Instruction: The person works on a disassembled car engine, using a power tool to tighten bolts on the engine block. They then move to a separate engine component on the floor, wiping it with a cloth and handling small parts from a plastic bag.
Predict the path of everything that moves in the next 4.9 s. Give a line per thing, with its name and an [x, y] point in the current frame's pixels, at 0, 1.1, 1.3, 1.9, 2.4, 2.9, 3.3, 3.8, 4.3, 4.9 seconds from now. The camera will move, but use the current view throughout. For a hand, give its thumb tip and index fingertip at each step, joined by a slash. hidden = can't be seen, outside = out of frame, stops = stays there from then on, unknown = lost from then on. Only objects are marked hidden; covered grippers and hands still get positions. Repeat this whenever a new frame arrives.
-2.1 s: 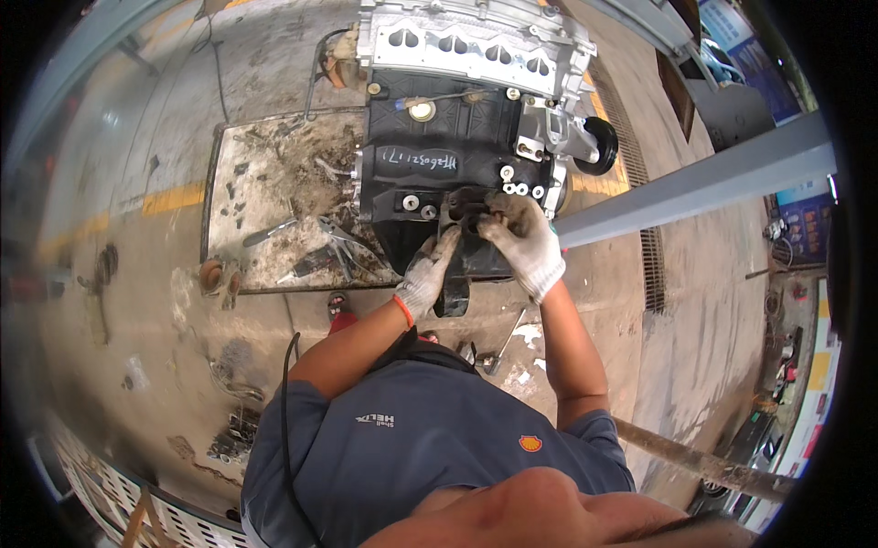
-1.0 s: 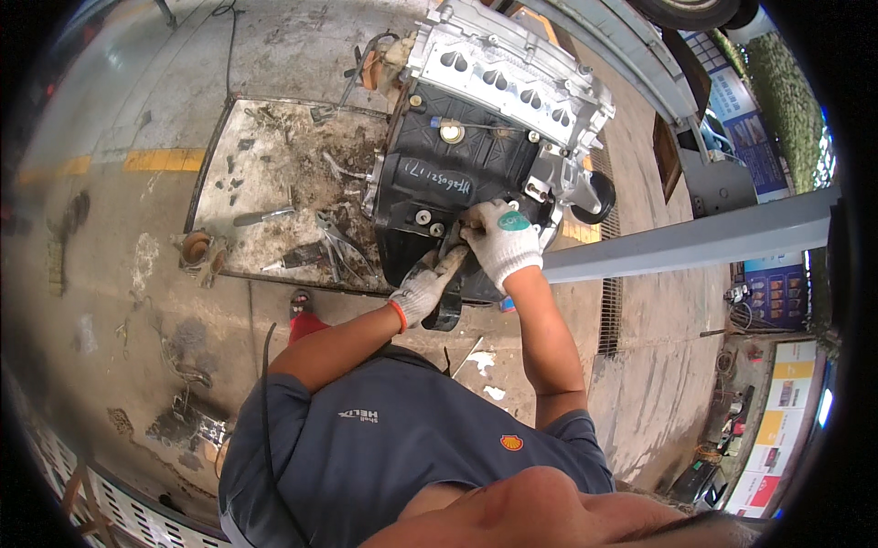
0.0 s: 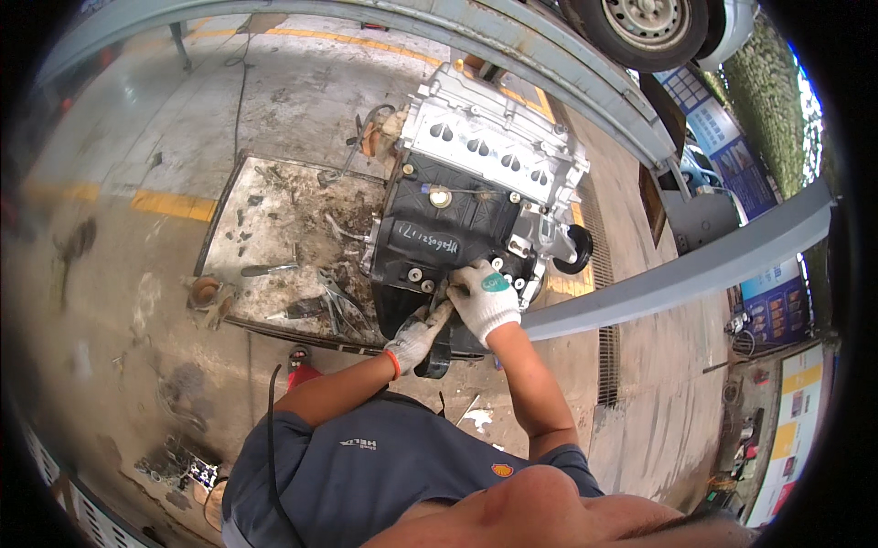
black engine mount bracket: [438, 338] [439, 342] [441, 342] [439, 343] [439, 338] [440, 338] [437, 344] [417, 334] stops
left hand: [429, 329]/[447, 295] [442, 320]/[449, 301] [447, 316]/[447, 303] [444, 313]/[446, 301] [453, 314]/[448, 306] [446, 315]/[443, 307] [446, 313]/[443, 305] [417, 308]/[421, 290] [428, 300]/[429, 299] [422, 310]/[422, 293]
right hand: [453, 289]/[455, 281] [456, 288]/[458, 278] [458, 288]/[459, 277] [455, 284]/[459, 275] [453, 282]/[458, 274] [454, 285]/[448, 266] [461, 285]/[454, 258] [445, 286]/[442, 253] [443, 284]/[442, 256] [446, 286]/[441, 260]

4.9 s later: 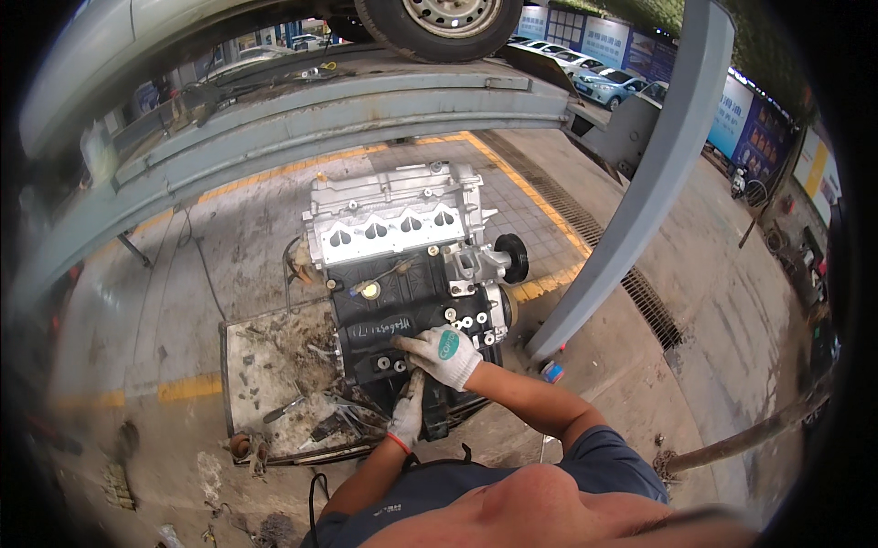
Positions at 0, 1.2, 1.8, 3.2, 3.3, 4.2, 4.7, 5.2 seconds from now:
black engine mount bracket: [432, 401] hidden hidden hidden [435, 402] [425, 403] [431, 384] [421, 379]
left hand: [419, 385]/[415, 370] [396, 362]/[412, 369] [487, 372]/[498, 381] [401, 378]/[408, 368] [411, 384]/[410, 367] [399, 373]/[391, 365] [428, 392]/[428, 373] [435, 413]/[447, 381]
right hand: [415, 358]/[399, 340] [397, 365]/[394, 349] [391, 358]/[382, 345] [409, 373]/[406, 358] [413, 363]/[402, 346] [410, 355]/[402, 344] [476, 323]/[467, 313] [482, 373]/[485, 365]

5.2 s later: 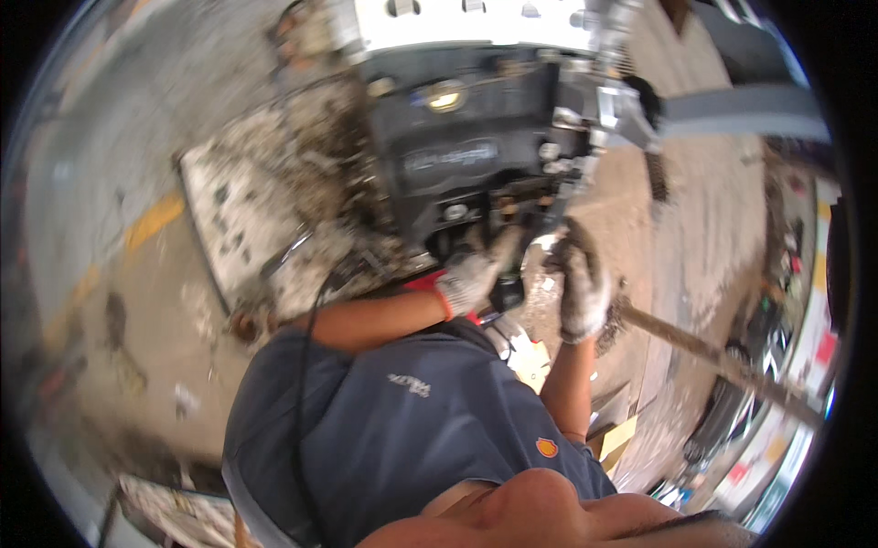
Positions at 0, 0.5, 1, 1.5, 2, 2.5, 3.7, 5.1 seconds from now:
chrome deep socket: [704, 329] [704, 329] [704, 329] [704, 329] [704, 329] [704, 329] hidden [591, 374]
black engine mount bracket: [513, 249] [510, 249] [488, 239] [508, 252] stops
left hand: [490, 259]/[513, 225] [492, 246]/[514, 221] [453, 301]/[454, 283] [558, 310]/[555, 309] [607, 340]/[599, 338] [539, 246]/[535, 248] [569, 301]/[569, 298] [561, 305]/[569, 296]
right hand: [577, 247]/[571, 226] [569, 283]/[568, 265] [534, 331]/[542, 314] [567, 364]/[569, 353] [585, 346]/[594, 341] [557, 301]/[553, 296] [571, 299]/[566, 299] [566, 325]/[570, 301]

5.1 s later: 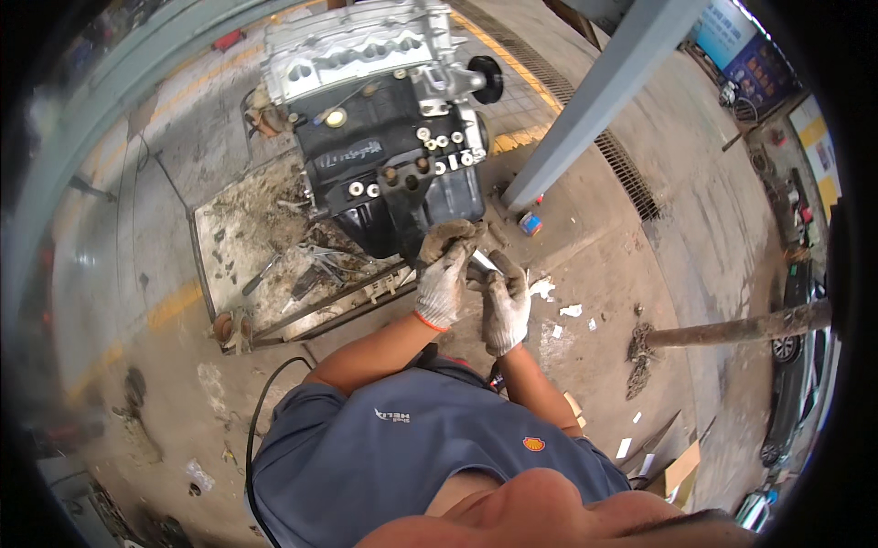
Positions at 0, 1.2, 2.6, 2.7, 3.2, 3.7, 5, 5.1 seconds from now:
chrome deep socket: [483, 260] [436, 208] hidden hidden hidden hidden hidden hidden
black engine mount bracket: [409, 212] [409, 215] [396, 231] [394, 232] [394, 230] [394, 229] hidden hidden
left hand: [467, 243]/[470, 230] [421, 251]/[423, 240] [395, 285]/[420, 265] [396, 285]/[420, 263] [398, 280]/[423, 258] [398, 294]/[425, 268] [413, 285]/[427, 280] [404, 290]/[423, 274]
right hand: [496, 276]/[498, 258] [452, 215]/[455, 203] [411, 189]/[424, 191] [411, 182]/[426, 189] [407, 183]/[423, 188] [410, 183]/[433, 189] [409, 179]/[431, 178] [408, 187]/[425, 179]

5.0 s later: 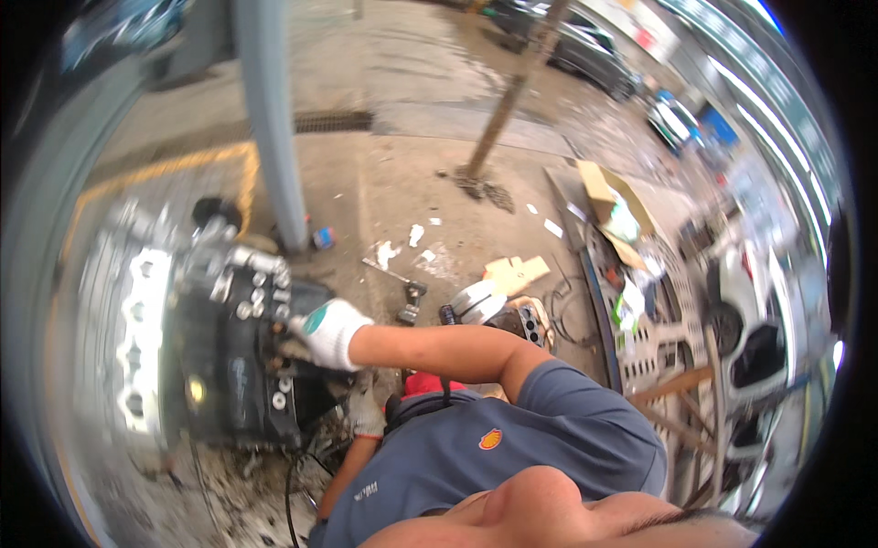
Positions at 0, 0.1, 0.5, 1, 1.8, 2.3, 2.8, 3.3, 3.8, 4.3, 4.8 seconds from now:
cordless impact wrench: [412, 303] [412, 303] [412, 303] [412, 303] [412, 303] [412, 303] [415, 307] [427, 315] [445, 315] [472, 282] [500, 255]
long steel extension bar: [384, 271] [384, 271] [384, 271] [384, 271] [384, 271] [384, 271] [384, 271] [396, 292] [418, 273] stops
chrome deep socket: hidden hidden hidden hidden [405, 315] hidden hidden hidden [409, 290] [433, 252] [416, 269]
left hand: [372, 379]/[369, 365] [371, 388]/[361, 365] [363, 384]/[355, 366] [362, 389]/[353, 365] [390, 397]/[376, 389] [403, 305]/[404, 306] [392, 302]/[394, 307] [411, 295]/[412, 305] [408, 277]/[409, 284] [429, 237]/[429, 241] [424, 267]/[414, 257]
right hand: [290, 349]/[295, 327] [296, 353]/[292, 333] [300, 351]/[295, 333] [299, 351]/[286, 335] [414, 308]/[409, 307] [429, 313]/[422, 309] [414, 306]/[420, 307] [417, 323]/[420, 324] [436, 320]/[430, 319] [466, 278]/[455, 286] [487, 269]/[475, 264]

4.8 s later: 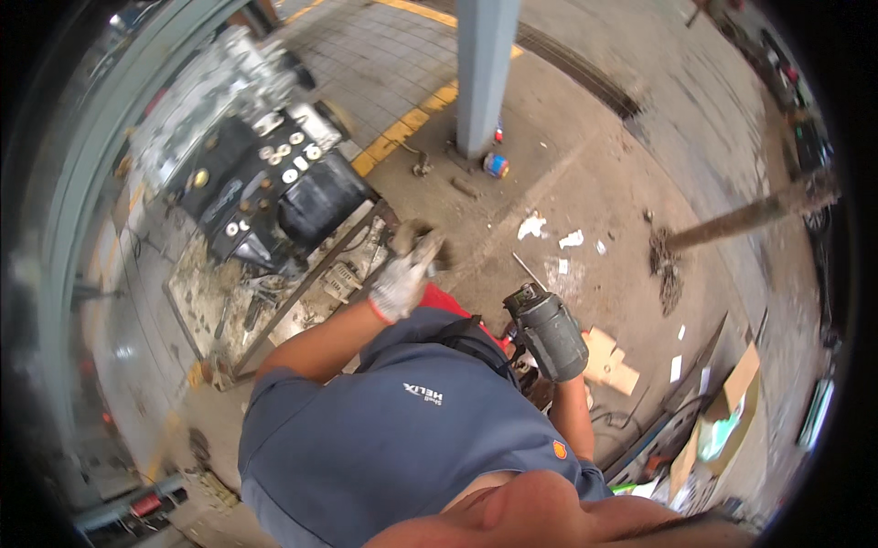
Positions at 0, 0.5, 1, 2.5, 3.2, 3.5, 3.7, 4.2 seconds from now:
cordless impact wrench: [546, 333] [404, 291] [312, 245] [319, 189] [320, 221] [326, 218] [321, 219] [284, 217]
chrome deep socket: [460, 253] [371, 243] [289, 201] [310, 182] [321, 207] [328, 206] [325, 208] [294, 204]
black engine mount bracket: [272, 229] [272, 229] [272, 229] [311, 226] [293, 227] [287, 227] [299, 227] [264, 220]
rusty hex bolt: [270, 184] [270, 184] [270, 184] [285, 181] [295, 182] stops
left hand: [441, 254]/[444, 237] [350, 212]/[369, 214] [274, 214]/[290, 199] [322, 268]/[344, 258] [290, 256]/[312, 261] [283, 253]/[311, 255] [294, 251]/[315, 258] [262, 241]/[289, 235]
right hand: [514, 329]/[510, 311] [390, 289]/[393, 275] [322, 266]/[316, 243] [338, 220]/[324, 197] [338, 258]/[338, 229] [354, 241]/[338, 228] [348, 243]/[328, 228] [311, 241]/[295, 218]

